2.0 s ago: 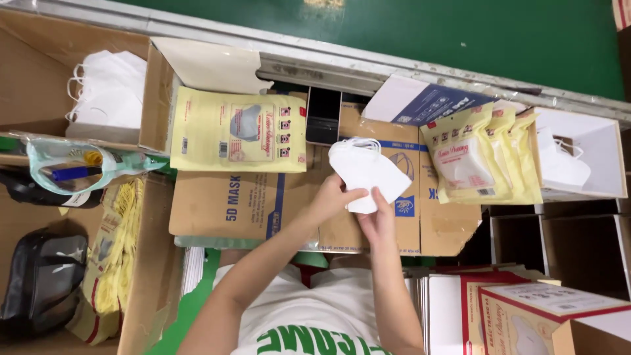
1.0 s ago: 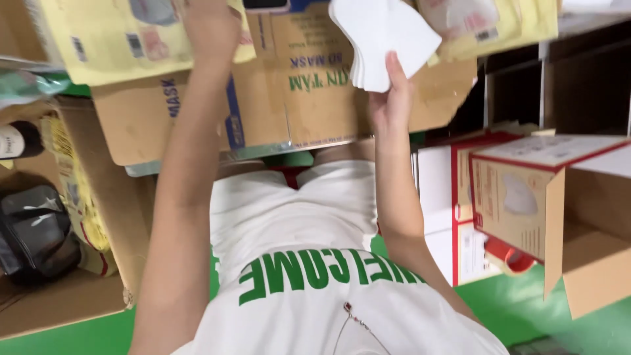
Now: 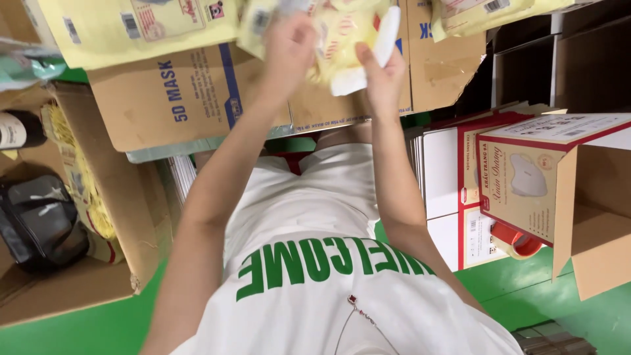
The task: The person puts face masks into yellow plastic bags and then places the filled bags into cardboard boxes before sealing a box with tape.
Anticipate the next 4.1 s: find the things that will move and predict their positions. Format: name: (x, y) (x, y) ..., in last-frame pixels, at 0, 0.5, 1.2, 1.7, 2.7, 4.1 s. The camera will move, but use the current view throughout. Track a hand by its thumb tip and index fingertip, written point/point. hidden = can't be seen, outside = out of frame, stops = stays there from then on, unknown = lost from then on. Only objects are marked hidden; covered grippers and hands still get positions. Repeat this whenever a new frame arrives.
stack of white face masks: (373, 57) (403, 39) (404, 98) (304, 139) (332, 124) hidden
yellow plastic mask bag: (320, 35) outside (330, 98) (307, 123) (341, 102) outside
left hand: (320, 43)/(317, 45) (334, 55)/(335, 39) (346, 108)/(338, 84) (347, 105)/(334, 98) (327, 104)/(329, 88) (293, 96)/(295, 85)
right hand: (354, 49)/(354, 39) (410, 65)/(421, 43) (386, 102)/(406, 66) (359, 127)/(353, 110) (386, 84)/(389, 73) (339, 74)/(337, 63)

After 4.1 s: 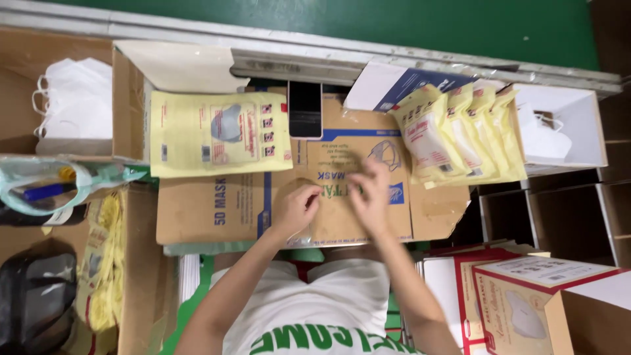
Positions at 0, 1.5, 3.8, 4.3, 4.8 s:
right hand: (355, 187)/(355, 179) (340, 198)/(340, 193) (340, 204)/(340, 199) (341, 202)/(341, 198) (339, 197)/(341, 189)

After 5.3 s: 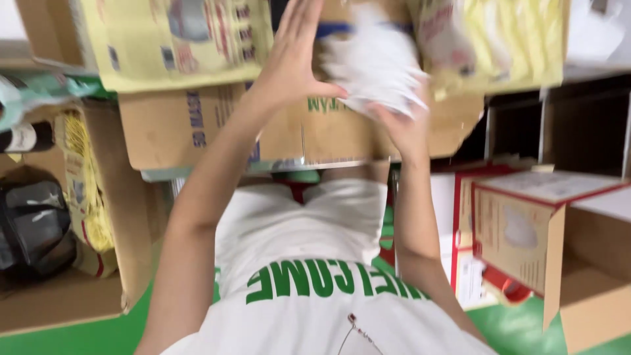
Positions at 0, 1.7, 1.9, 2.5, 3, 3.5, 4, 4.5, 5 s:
stack of white face masks: (377, 67) (361, 57) (345, 62) (388, 68) (392, 81) (301, 109) (305, 110) (302, 123) (348, 102)
yellow plastic mask bag: (177, 39) (174, 32) (292, 37) (362, 35) (346, 86) (327, 98) (321, 91) (312, 107) (356, 69)
left hand: (349, 92)/outside (249, 26)/(248, 29) (307, 54)/(304, 44) (337, 61)/(338, 54) (347, 87)/(346, 62) (362, 82)/(351, 60) (326, 61)/(323, 66) (332, 85)/(333, 79) (333, 49)/(334, 47)
right hand: (374, 96)/(404, 61) (378, 61)/(377, 48) (362, 70)/(372, 51) (385, 70)/(409, 54) (369, 87)/(403, 33) (361, 116)/(355, 101) (372, 110)/(368, 91) (357, 105)/(357, 102) (386, 100)/(397, 70)

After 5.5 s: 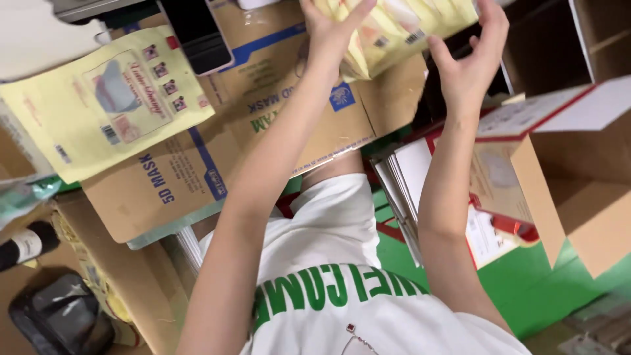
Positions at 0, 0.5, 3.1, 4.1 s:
yellow plastic mask bag: (360, 35) outside hidden hidden
bunch of filled yellow mask bags: (409, 25) outside hidden hidden
left hand: (367, 7)/outside outside (260, 163)/(257, 146) unknown
right hand: (432, 44)/outside (385, 14)/outside (520, 125)/(520, 112) (283, 122)/(278, 118)

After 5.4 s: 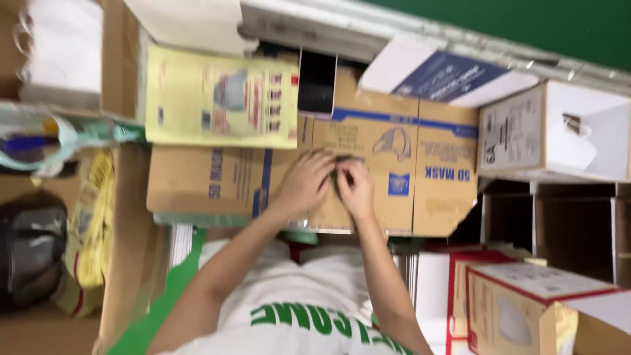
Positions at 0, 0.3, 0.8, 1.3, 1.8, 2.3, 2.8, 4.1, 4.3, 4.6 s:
stack of white face masks: hidden hidden hidden hidden hidden hidden hidden hidden (390, 65) (432, 137)
right hand: (341, 168)/(341, 163) (342, 168)/(342, 164) (342, 165)/(343, 161) (341, 164)/(341, 160) (341, 163)/(340, 158) (342, 164)/(342, 159) (335, 156)/(335, 151) (342, 180)/(342, 176) (347, 164)/(384, 138) (414, 149)/(425, 136)

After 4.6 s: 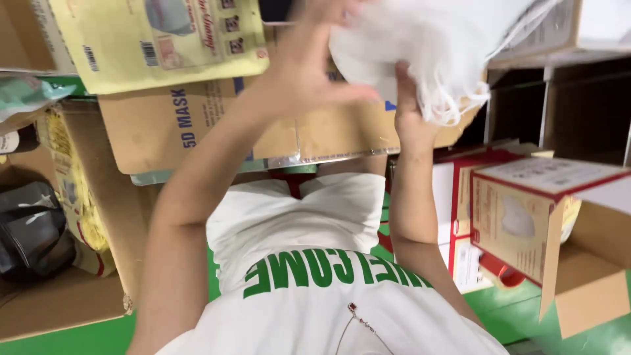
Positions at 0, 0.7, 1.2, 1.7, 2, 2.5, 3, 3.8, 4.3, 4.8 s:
stack of white face masks: (424, 49) (344, 54) (363, 65) (388, 64) (352, 66) (394, 71) (365, 105) (380, 114) (375, 109) hidden
yellow plastic mask bag: (163, 39) (163, 39) (163, 39) (176, 41) (376, 35) (365, 51) (384, 122) (460, 105) (440, 86) hidden
left hand: (368, 103)/(358, 5) (331, 74)/(314, 39) (268, 20)/(253, 16) (241, 11)/(238, 23) (321, 64)/(324, 53) (379, 99)/(381, 90) (336, 105)/(351, 94) (399, 62)/(397, 61) (389, 62)/(386, 57) (322, 96)/(324, 68)
right hand: (405, 68)/(418, 50) (341, 86)/(393, 43) (373, 81)/(388, 66) (395, 81)/(407, 66) (372, 76)/(382, 59) (392, 77)/(423, 51) (384, 121)/(413, 79) (433, 121)/(441, 98) (420, 102)/(427, 87) unknown

